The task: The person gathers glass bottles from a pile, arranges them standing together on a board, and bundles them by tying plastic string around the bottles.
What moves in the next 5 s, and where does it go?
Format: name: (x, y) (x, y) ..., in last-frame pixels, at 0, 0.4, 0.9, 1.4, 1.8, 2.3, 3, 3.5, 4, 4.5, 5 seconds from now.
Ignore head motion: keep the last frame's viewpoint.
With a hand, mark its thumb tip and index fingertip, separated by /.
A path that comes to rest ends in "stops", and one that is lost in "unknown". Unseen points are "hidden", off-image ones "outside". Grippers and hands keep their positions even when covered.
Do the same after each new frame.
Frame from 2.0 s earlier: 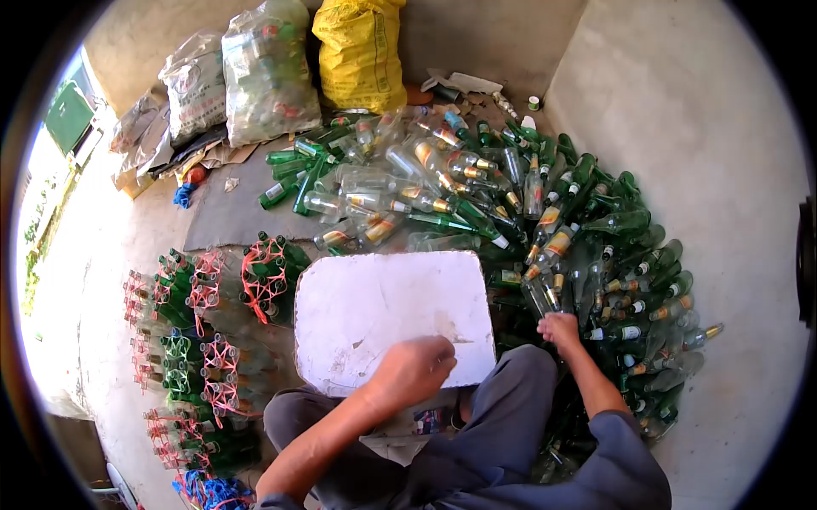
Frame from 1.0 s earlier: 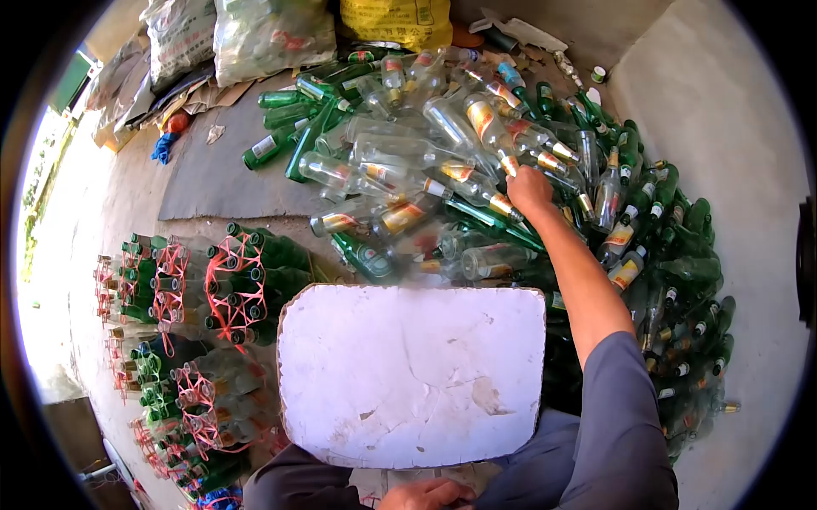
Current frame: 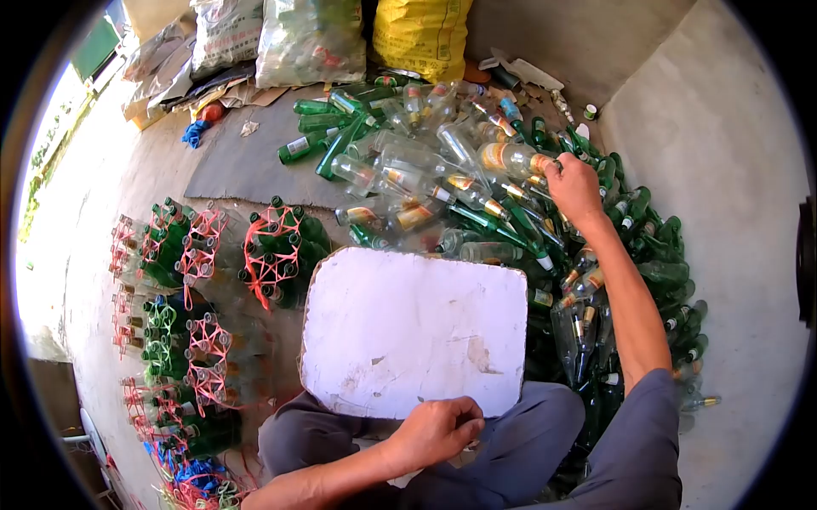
clear glass bottle with orange label and gold neck: (513, 159) (458, 284) (439, 347) (423, 337) (422, 305) (413, 289) (416, 316) (406, 330) (395, 323) (402, 335) (403, 337)
plain clear glass bottle: (411, 156) (411, 156) (411, 156) (411, 156) (411, 156) (411, 156) (410, 163) (463, 201) (468, 324) (462, 334) (465, 330)
left hand: (478, 423)/(477, 421) (468, 388)/(469, 388) (445, 363)/(440, 328) (446, 371)/(449, 329) (434, 371)/(447, 326) (442, 357)/(447, 319) (422, 365)/(437, 325) (419, 339)/(418, 313) (408, 338)/(407, 315) (416, 344)/(412, 318) (413, 349)/(403, 310)
right hand: (546, 163)/(559, 172) (503, 259)/(532, 261) (433, 354)/(452, 334) (480, 241)/(474, 234) (467, 187)/(470, 173) (464, 181)/(464, 170) (445, 181)/(451, 179) (505, 203)/(524, 191) (483, 314)/(506, 304) (466, 350)/(472, 316) (465, 361)/(461, 304)

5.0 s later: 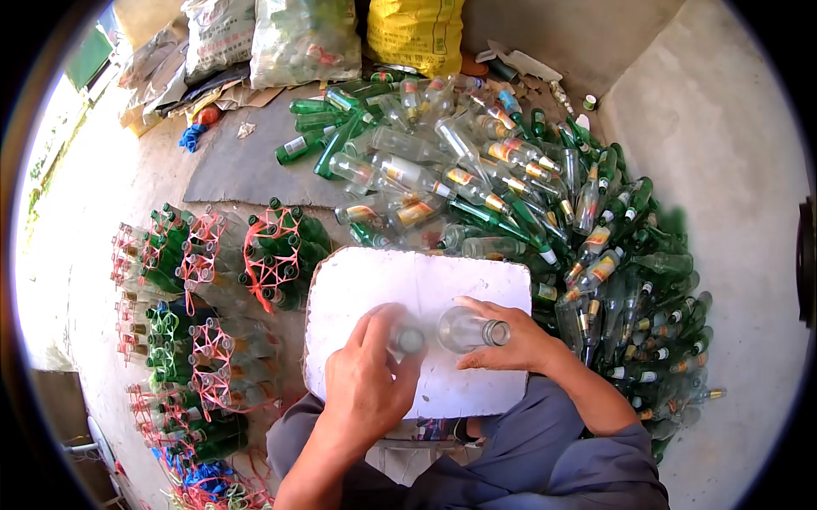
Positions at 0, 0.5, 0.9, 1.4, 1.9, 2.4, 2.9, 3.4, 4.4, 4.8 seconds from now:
plain clear glass bottle: (467, 330) (459, 332) (452, 335) stops
plain clear glass bottle: (359, 172) (359, 172) (359, 172) (359, 172) (359, 172) (360, 173) (358, 171) (410, 189) (521, 349) (508, 330)
left hand: (413, 352)/(402, 313) (407, 354)/(393, 316) (401, 362)/(384, 312) (385, 377)/(372, 320) (378, 373)/(368, 317) (375, 364)/(367, 313) (373, 364)/(366, 311) (386, 367)/(368, 310) stops
right hand: (468, 361)/(463, 303) (438, 363)/(436, 315) (453, 341)/(441, 311) (435, 225)/(433, 220) (400, 203)/(405, 187) (395, 202)/(399, 200) (378, 171)/(390, 178) (444, 163)/(457, 169) (533, 324)/(546, 322) (491, 338)/(499, 302)

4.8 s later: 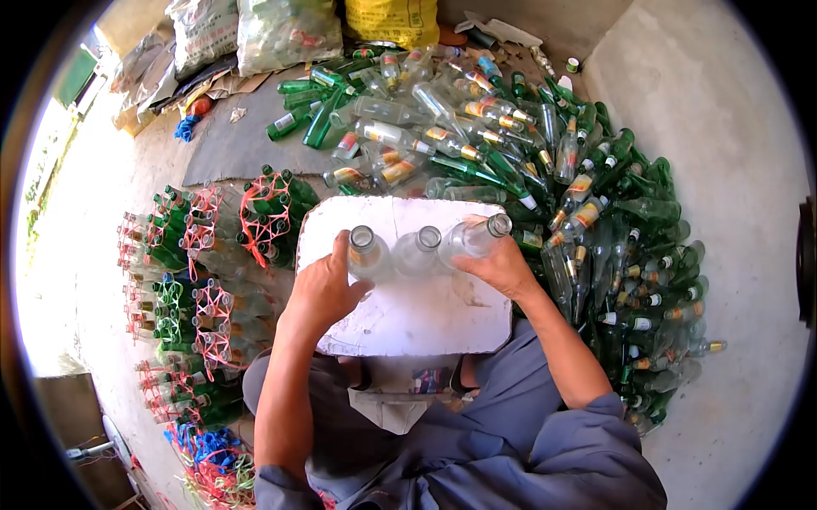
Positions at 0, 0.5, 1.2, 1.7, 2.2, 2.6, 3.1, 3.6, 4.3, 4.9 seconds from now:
plain clear glass bottle: (467, 242) (464, 253) (464, 253) (468, 264) stops
clear glass bottle with white label: (389, 135) (389, 135) (389, 135) (389, 135) (389, 135) (386, 133) (385, 136) (380, 137) (378, 152) (366, 177)
left hand: (365, 286)/(340, 234) (359, 285)/(336, 239) (316, 244)/(319, 232) (295, 219)/(307, 216) (294, 223)/(310, 229) (298, 215)/(315, 223) (307, 215)/(321, 222) (305, 224)/(320, 230) (306, 206)/(324, 208) (305, 193)/(330, 187)
right hand: (458, 258)/(463, 226) (441, 279)/(457, 246) (478, 260)/(472, 238) (439, 170)/(439, 164) (418, 159)/(419, 140) (422, 159)/(421, 141) (416, 152)/(423, 150) (405, 138)/(412, 139) (398, 134)/(413, 128) (372, 162)/(400, 155)

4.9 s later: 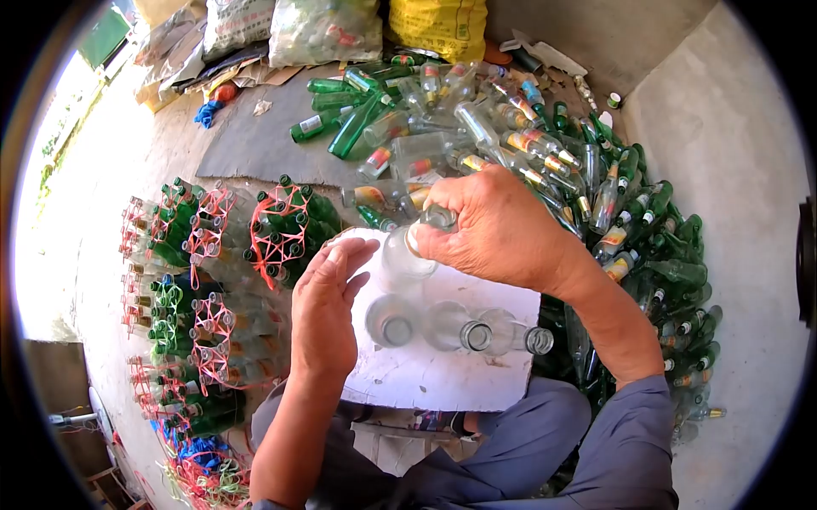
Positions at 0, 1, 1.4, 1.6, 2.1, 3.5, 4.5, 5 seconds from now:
clear glass bottle with white label: (411, 251) (405, 268) stops
clear glass bottle with orange label and gold neck: (470, 162) (470, 162) (470, 162) (470, 162) (470, 162) (475, 163) (479, 169) (495, 184)
left hand: (329, 253)/(361, 241) (378, 247)/(391, 244) (378, 251)/(387, 246) (376, 256)/(384, 251) (374, 250)/(385, 249) (365, 241)/(376, 247) (376, 253)/(384, 249) (374, 258)/(385, 256)
right hand: (423, 235)/(458, 226) (408, 222)/(406, 263) (413, 234)/(414, 257) (430, 233)/(432, 244) (498, 171)/(498, 168) (484, 184)/(502, 170) (504, 191)/(504, 188) (523, 209)/(532, 191)

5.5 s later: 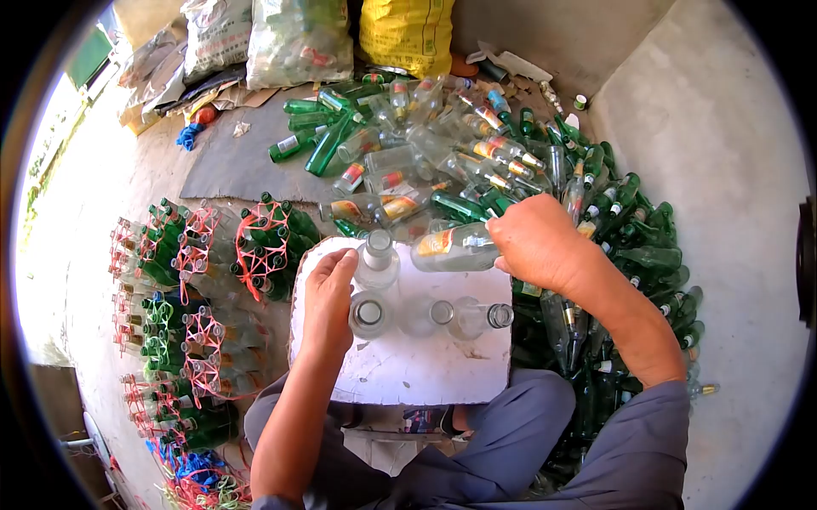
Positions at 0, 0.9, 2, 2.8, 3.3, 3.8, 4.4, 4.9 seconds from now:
clear glass bottle with orange label and gold neck: (456, 247) (428, 262) stops
plain clear glass bottle: (433, 148) (433, 148) (433, 148) (433, 148) (433, 148) (428, 145) (420, 139) (456, 167)
right hand: (505, 262)/(511, 242) (443, 285)/(420, 256) (458, 232)/(454, 219) (453, 189)/(470, 178) (456, 188)/(468, 178) (447, 189)/(458, 191) (442, 153)/(447, 165) (501, 155)/(506, 167)

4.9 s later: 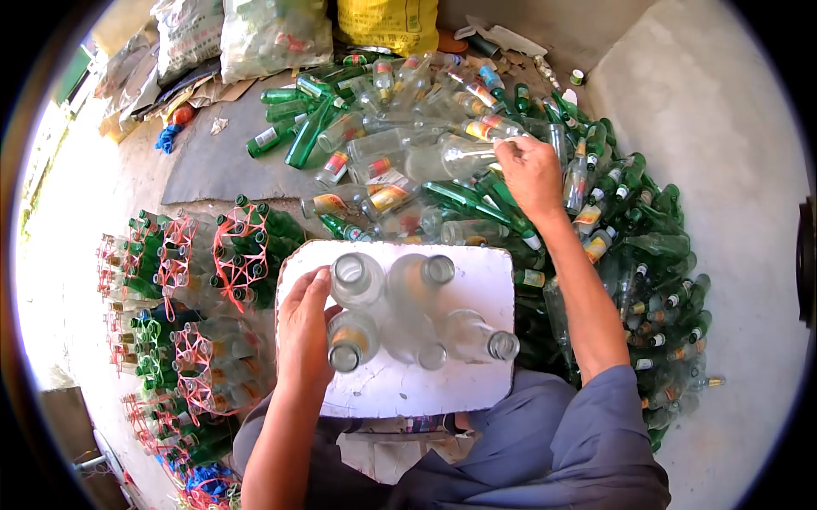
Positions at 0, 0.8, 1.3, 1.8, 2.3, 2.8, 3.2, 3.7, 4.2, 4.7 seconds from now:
plain clear glass bottle: (446, 161) (500, 309) (483, 289) (477, 285) stops
left hand: (322, 273)/(338, 271) (323, 274)/(341, 264) (321, 272)/(341, 264) (346, 289)/(348, 265) (350, 290)/(349, 263) (293, 264)/(307, 255) (264, 269)/(291, 259) (287, 295)/(305, 281) (296, 279)/(312, 271) (300, 278)/(315, 272)
right hand: (500, 141)/(506, 154) (512, 260)/(535, 267) (533, 222)/(479, 246) (482, 238)/(442, 258) (472, 243)/(443, 261) (485, 237)/(466, 252) (506, 216)/(495, 218) (525, 165)/(532, 165) (519, 152)/(526, 153) (520, 141)/(518, 148)

